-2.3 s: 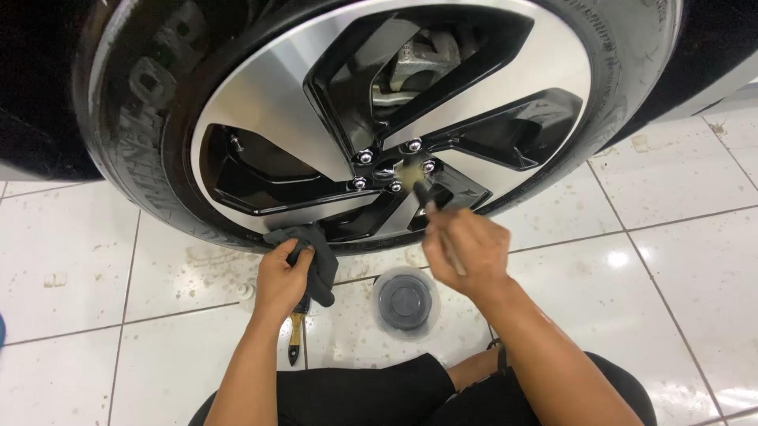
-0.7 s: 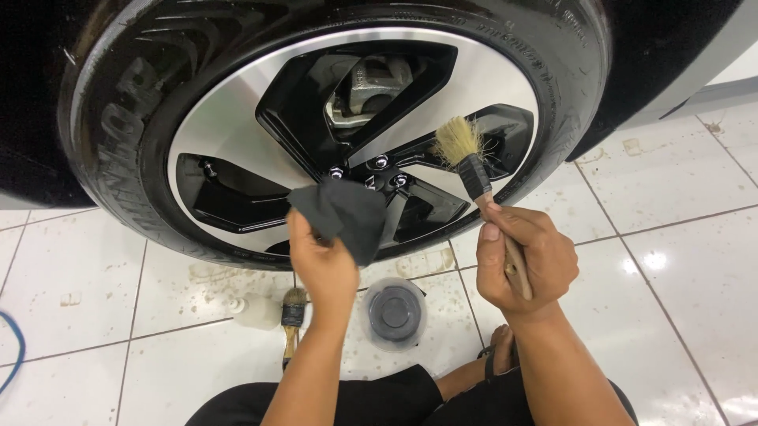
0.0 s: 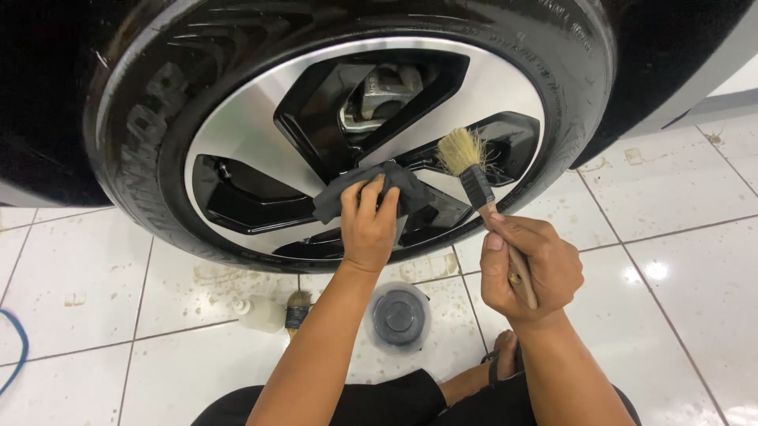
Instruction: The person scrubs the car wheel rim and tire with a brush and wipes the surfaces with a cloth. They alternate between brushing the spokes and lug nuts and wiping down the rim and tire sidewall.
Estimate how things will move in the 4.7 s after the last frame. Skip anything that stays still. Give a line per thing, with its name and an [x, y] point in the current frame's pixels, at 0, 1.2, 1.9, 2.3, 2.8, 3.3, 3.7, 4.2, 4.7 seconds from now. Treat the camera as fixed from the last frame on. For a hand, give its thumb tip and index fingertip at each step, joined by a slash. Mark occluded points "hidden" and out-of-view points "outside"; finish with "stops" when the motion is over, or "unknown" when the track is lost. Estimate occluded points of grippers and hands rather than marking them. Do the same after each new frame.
wooden brush with pale bristles and black taped band: [486, 206] [498, 210] [518, 204] [529, 205] [573, 205] [596, 211] [561, 210] [464, 206] [401, 214]
dark grey cloth: [373, 191] [421, 197] [407, 187] [392, 191] [416, 174] [418, 167] [424, 101] [345, 220] [307, 269]
left hand: [392, 188]/[394, 188] [407, 196]/[408, 203] [424, 192]/[420, 186] [444, 202]/[420, 198] [465, 195]/[444, 184] [461, 182]/[446, 179] [467, 131]/[453, 114] [347, 246]/[348, 226] [322, 274]/[296, 259]
right hand: [500, 231]/[495, 227] [512, 238]/[510, 234] [533, 233]/[532, 229] [543, 234]/[542, 232] [590, 238]/[595, 235] [615, 247]/[620, 239] [581, 246]/[583, 241] [477, 235]/[472, 229] [405, 230]/[400, 226]

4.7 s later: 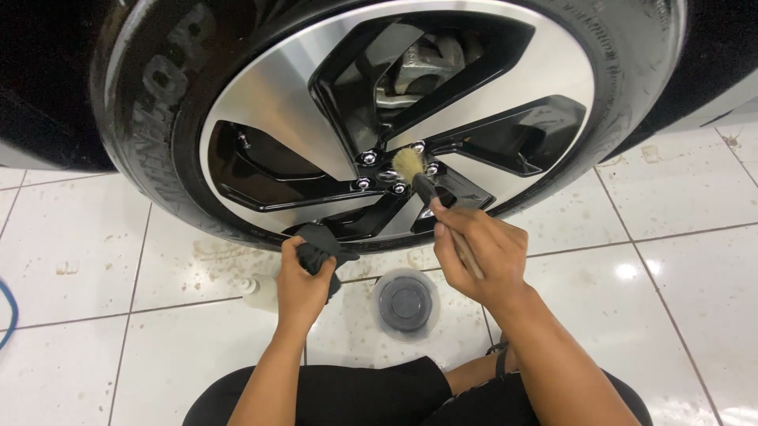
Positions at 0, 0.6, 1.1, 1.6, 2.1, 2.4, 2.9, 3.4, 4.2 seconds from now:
wooden brush with pale bristles and black taped band: [432, 202] [401, 211] [408, 225] [430, 221] [445, 206] [458, 199] [449, 188] [413, 213] [499, 205]
dark grey cloth: [319, 252] [313, 250] [315, 250] [318, 249] [320, 247] [321, 247] [322, 248] [336, 242] [377, 196]
left hand: [334, 259]/[307, 241] [330, 259]/[302, 239] [327, 258]/[304, 238] [329, 258]/[304, 239] [332, 259]/[307, 239] [332, 259]/[307, 238] [335, 260]/[309, 239] [353, 251]/[328, 236] [410, 201]/[392, 195]
right hand: [436, 220]/[430, 215] [406, 233]/[403, 226] [411, 241]/[408, 240] [434, 237]/[432, 232] [447, 222]/[437, 218] [459, 220]/[448, 214] [451, 210]/[444, 202] [416, 230]/[411, 225] [507, 228]/[499, 223]

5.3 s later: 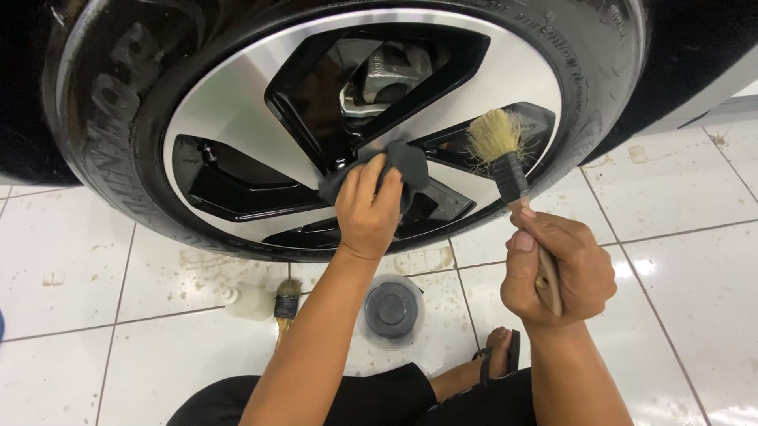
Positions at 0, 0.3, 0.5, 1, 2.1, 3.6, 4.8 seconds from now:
wooden brush with pale bristles and black taped band: [518, 201] [520, 209] [523, 212] [516, 214] [514, 219] [504, 222] [411, 203]
dark grey cloth: [381, 173] [395, 174] [406, 172] [415, 196] [381, 204] [361, 186] [302, 296]
left hand: [394, 167]/[395, 169] [390, 165]/[388, 177] [396, 162]/[395, 178] [405, 181]/[401, 189] [382, 198]/[382, 206] [348, 178]/[341, 174] [300, 268]/[303, 282]
right hand: [528, 228]/[525, 222] [535, 238]/[530, 233] [538, 244]/[533, 241] [532, 246]/[527, 244] [529, 252]/[535, 243] [517, 255]/[519, 243] [414, 233]/[409, 225]

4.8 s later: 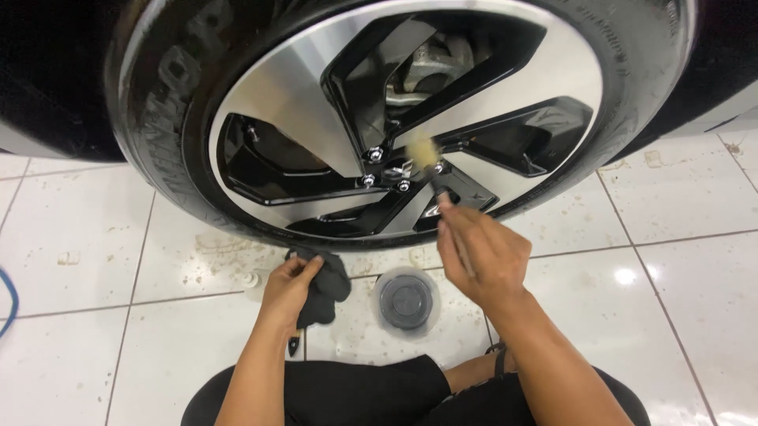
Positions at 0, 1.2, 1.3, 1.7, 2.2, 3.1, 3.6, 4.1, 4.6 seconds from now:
wooden brush with pale bristles and black taped band: [442, 195] [426, 216] [431, 215] [428, 217] [448, 206] [457, 190] [475, 186] [510, 171] [555, 166]
dark grey cloth: [320, 285] [335, 274] stops
left hand: [320, 257]/[321, 272] [334, 254]/[327, 261] stops
right hand: [443, 225]/[439, 216] [428, 235]/[425, 231] [432, 231]/[431, 227] [432, 234]/[430, 230] [448, 223]/[439, 218] [455, 218]/[451, 209] [474, 209]/[471, 206] [507, 199]/[505, 193] [551, 187]/[546, 183]

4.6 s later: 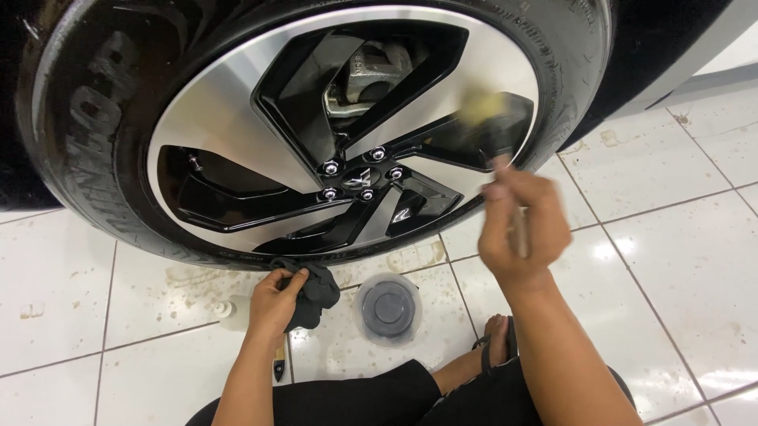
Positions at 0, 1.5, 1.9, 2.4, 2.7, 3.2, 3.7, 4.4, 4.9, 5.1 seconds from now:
wooden brush with pale bristles and black taped band: [501, 161] [567, 163] [567, 168] [587, 172] [606, 173] [585, 186] [585, 188] [558, 199] [550, 201] [542, 199]
dark grey cloth: [310, 292] [406, 99] [360, 159] [365, 156] [434, 87] [396, 105] [364, 146] [309, 171] [310, 172] [282, 127]
left hand: [307, 272]/[306, 278] [438, 139]/[397, 120] [424, 188]/[378, 211] [398, 192]/[379, 154] [445, 136]/[448, 134] [412, 146]/[403, 133] [366, 179]/[371, 157] [324, 192]/[323, 191] [330, 184]/[330, 174] [306, 155]/[304, 136]
right hand: [500, 181]/[496, 178] [577, 192]/[582, 185] [577, 203]/[586, 193] [600, 208]/[608, 194] [617, 209]/[625, 195] [598, 223]/[609, 215] [600, 225]/[609, 218] [575, 234]/[583, 229] [569, 234]/[575, 229] [558, 231]/[565, 226]

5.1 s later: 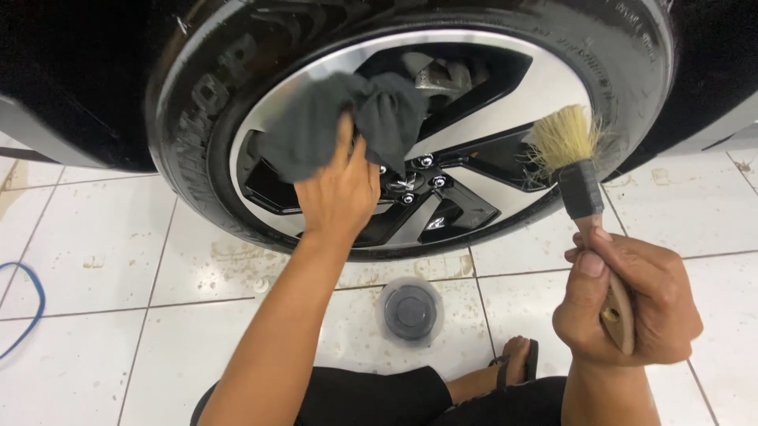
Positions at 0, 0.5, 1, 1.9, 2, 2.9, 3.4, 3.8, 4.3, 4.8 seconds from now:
wooden brush with pale bristles and black taped band: [587, 217] [594, 218] [573, 218] [495, 217] [455, 220] [339, 252] [339, 250] [330, 253] [333, 251] [333, 271]
dark grey cloth: [345, 123] [332, 186] [361, 222] [377, 266] [375, 254] [496, 136] [475, 108] [486, 104] [459, 97] [436, 119]
left hand: [362, 151]/[363, 134] [339, 204]/[324, 190] [354, 233]/[363, 225] [368, 257]/[357, 241] [373, 256]/[361, 232] [345, 261]/[337, 235] [339, 263]/[339, 247] [326, 268]/[334, 260] [323, 303]/[339, 253] [334, 264]/[343, 275]
right hand: [600, 249]/[608, 245] [607, 253]/[618, 247] [586, 250]/[596, 251] [507, 239]/[509, 236] [459, 249]/[462, 237] [502, 146]/[519, 124] [474, 123]/[471, 97] [471, 143]/[478, 96] [451, 122]/[455, 157] [460, 144]/[432, 122]

